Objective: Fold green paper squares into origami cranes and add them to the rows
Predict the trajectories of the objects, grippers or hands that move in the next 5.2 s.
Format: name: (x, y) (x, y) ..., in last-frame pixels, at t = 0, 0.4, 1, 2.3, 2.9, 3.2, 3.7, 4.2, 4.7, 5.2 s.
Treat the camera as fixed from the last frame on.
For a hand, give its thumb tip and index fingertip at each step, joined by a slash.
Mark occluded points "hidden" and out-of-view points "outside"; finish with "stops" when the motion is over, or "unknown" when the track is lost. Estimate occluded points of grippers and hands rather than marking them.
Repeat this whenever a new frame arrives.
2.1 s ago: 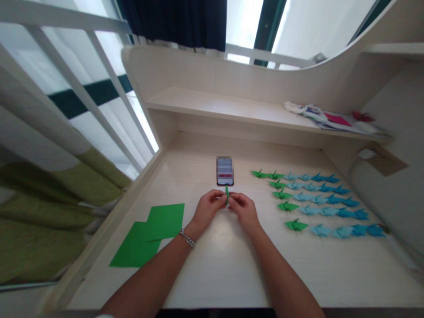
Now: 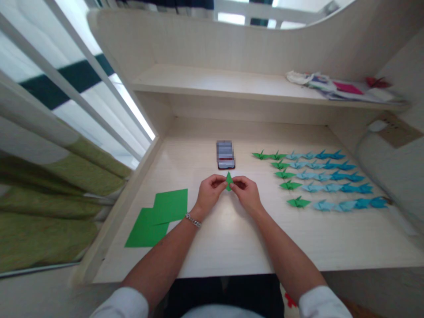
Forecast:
partly folded green origami paper: (229, 181) (228, 185) (228, 185) (230, 188) (224, 187) (228, 180) (227, 183) (221, 191) (224, 191) (227, 179)
right hand: (231, 185)/(231, 182) (229, 183)/(229, 182) (230, 182)/(229, 179) (230, 179)/(230, 179) (225, 187)/(227, 190) (228, 184)/(230, 191) (224, 191)/(227, 194) (223, 192)/(227, 195) (225, 187)/(228, 191) (230, 184)/(230, 174)

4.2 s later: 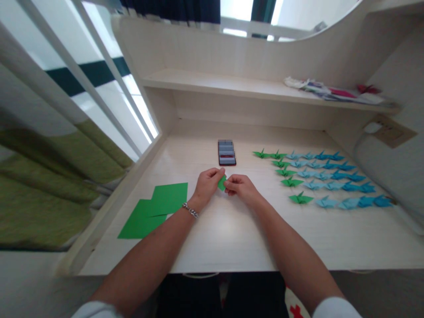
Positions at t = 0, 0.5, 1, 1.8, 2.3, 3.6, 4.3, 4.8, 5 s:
partly folded green origami paper: (222, 183) (225, 184) (228, 172) (228, 171) (229, 174) (224, 178) (228, 177) stops
left hand: (225, 171)/(225, 178) (227, 173)/(229, 177) (229, 176)/(227, 167) (230, 179)/(227, 174) (229, 181)/(229, 177) (228, 175)/(225, 175) (230, 177)/(226, 174) (231, 180)/(230, 173) (228, 178)/(227, 172)
right hand: (224, 183)/(227, 188) (226, 179)/(228, 184) (231, 176)/(231, 167) (232, 176)/(231, 171) (234, 172)/(231, 176) (225, 178)/(228, 181) (229, 176)/(230, 179) (229, 176)/(226, 175) (230, 175)/(227, 174)

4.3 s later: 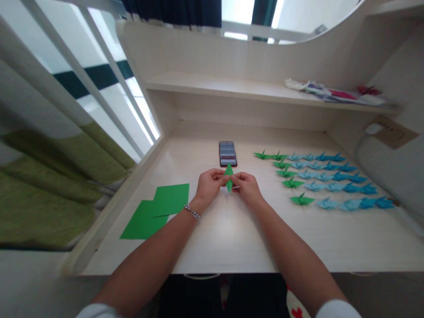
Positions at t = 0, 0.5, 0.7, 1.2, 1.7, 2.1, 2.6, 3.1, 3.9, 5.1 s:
right hand: (231, 177)/(232, 180) (231, 177)/(228, 176) (232, 176)/(228, 175) (233, 175)/(235, 167) (236, 172)/(233, 176) (230, 180)/(235, 176) (231, 178)/(237, 173) (226, 184)/(231, 177) (231, 178)/(231, 175) (231, 182)/(230, 180)

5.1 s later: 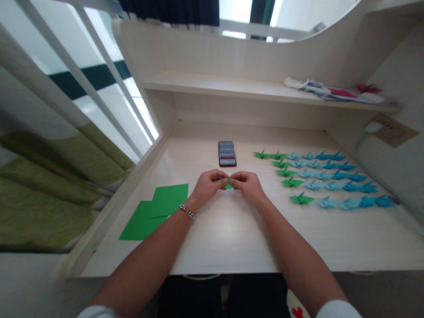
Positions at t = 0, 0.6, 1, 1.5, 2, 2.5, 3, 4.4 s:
right hand: (230, 182)/(229, 180) (231, 183)/(230, 179) (231, 181)/(230, 179) (230, 181)/(230, 178) (229, 182)/(233, 178) (233, 180)/(237, 176) (233, 177)/(231, 175) (231, 184)/(230, 181)

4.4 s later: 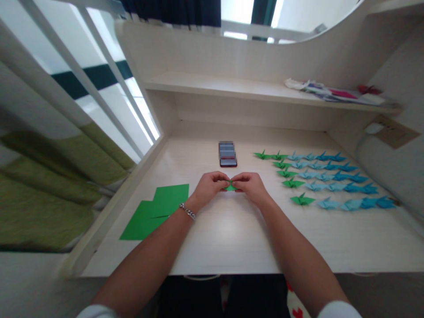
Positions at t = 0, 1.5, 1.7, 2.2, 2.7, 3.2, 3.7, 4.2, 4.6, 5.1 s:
partly folded green origami paper: (230, 186) (229, 186) (229, 186) (230, 185) (229, 186) (228, 175) (228, 182) stops
left hand: (230, 184)/(230, 182) (230, 183)/(227, 179) (230, 183)/(226, 179) (229, 181)/(224, 175) (226, 182)/(226, 173) (230, 178)/(227, 178) (230, 181)/(229, 175) (229, 181)/(228, 175) (230, 181)/(228, 177) (229, 182)/(227, 180)

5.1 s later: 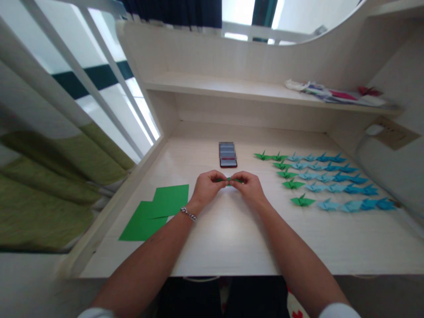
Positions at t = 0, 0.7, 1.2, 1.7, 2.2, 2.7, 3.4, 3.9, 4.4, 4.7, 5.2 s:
left hand: (229, 183)/(227, 181) (230, 184)/(229, 182) (230, 186)/(230, 183) (229, 185)/(230, 183) (230, 188)/(230, 184) (231, 186)/(229, 183) (231, 187)/(227, 181) (229, 187)/(227, 179) (225, 178)/(222, 173) (228, 178)/(231, 176) (227, 179)/(226, 175)
right hand: (231, 183)/(230, 180) (231, 185)/(230, 182) (232, 185)/(230, 182) (232, 186)/(231, 182) (231, 184)/(232, 182) (231, 185)/(230, 182) (230, 185)/(231, 181) (234, 184)/(232, 180) (237, 176)/(234, 173) (230, 178)/(226, 176) (231, 179)/(231, 180)

